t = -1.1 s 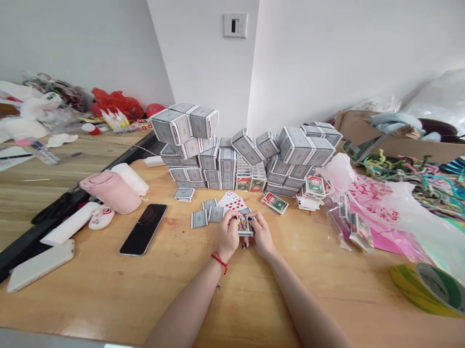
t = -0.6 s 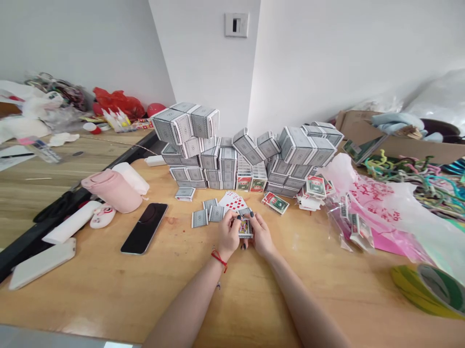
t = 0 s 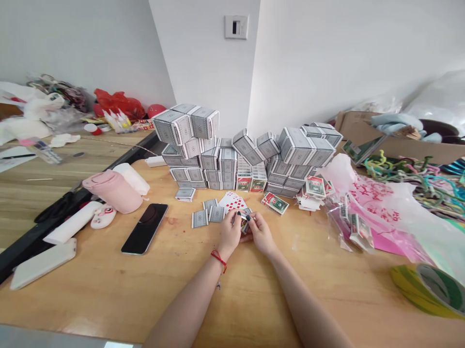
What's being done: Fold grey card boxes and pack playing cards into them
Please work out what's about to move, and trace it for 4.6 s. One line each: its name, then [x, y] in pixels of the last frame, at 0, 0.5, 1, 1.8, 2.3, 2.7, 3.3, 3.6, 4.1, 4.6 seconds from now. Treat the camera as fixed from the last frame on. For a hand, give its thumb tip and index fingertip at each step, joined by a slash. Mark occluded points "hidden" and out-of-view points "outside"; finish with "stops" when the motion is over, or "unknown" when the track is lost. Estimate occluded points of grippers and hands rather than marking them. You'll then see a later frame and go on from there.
folded playing card with picture face: [245, 225] [244, 224] [242, 224] [244, 224] [239, 226] [243, 213] [247, 221] [248, 223] [251, 223] [248, 219]
left hand: [239, 215]/[244, 215] [243, 218]/[244, 219] [238, 217]/[240, 224] [240, 216]/[241, 224] [234, 212]/[235, 224] [229, 208]/[238, 208] [246, 221]/[247, 224] [244, 221]/[247, 220] [245, 218]/[249, 215] [242, 219]/[246, 217]
right hand: [248, 218]/[248, 221] [249, 220]/[247, 224] [245, 223]/[246, 227] [245, 221]/[244, 227] [243, 226]/[239, 230] [254, 215]/[252, 217] [251, 216]/[249, 217] [252, 216]/[251, 218] [259, 213]/[259, 217] [253, 216]/[251, 214]

